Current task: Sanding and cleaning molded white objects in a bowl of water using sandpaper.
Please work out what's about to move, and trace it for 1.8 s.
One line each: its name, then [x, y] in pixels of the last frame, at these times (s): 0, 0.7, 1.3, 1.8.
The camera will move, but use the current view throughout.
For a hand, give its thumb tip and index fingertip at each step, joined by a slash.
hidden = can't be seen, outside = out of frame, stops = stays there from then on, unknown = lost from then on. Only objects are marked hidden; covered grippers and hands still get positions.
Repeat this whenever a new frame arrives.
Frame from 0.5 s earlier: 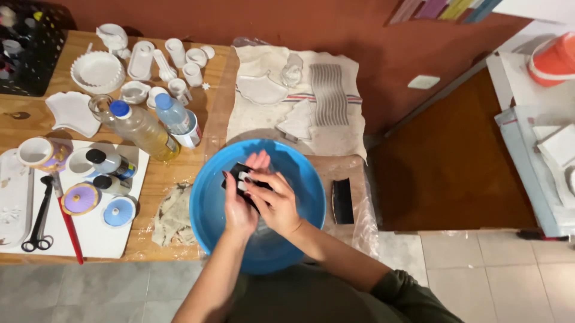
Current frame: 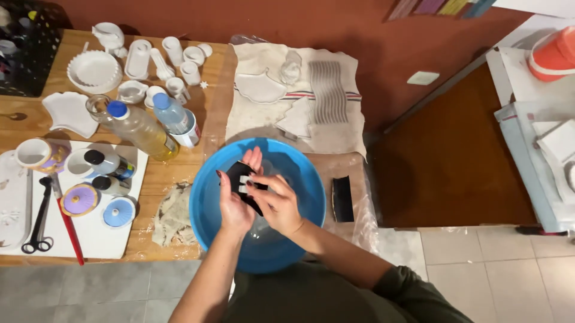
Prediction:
black sandpaper piece: [243, 184] [242, 176] [228, 188] [225, 190]
small white molded piece: [243, 184] [242, 176] [249, 202] [254, 220]
left hand: [217, 172]/[250, 151] [222, 172]/[254, 152] [219, 175]/[228, 151] [211, 175]/[225, 156]
right hand: [253, 196]/[247, 188] [252, 188]/[246, 181] [247, 241]/[243, 237] [263, 221]/[253, 220]

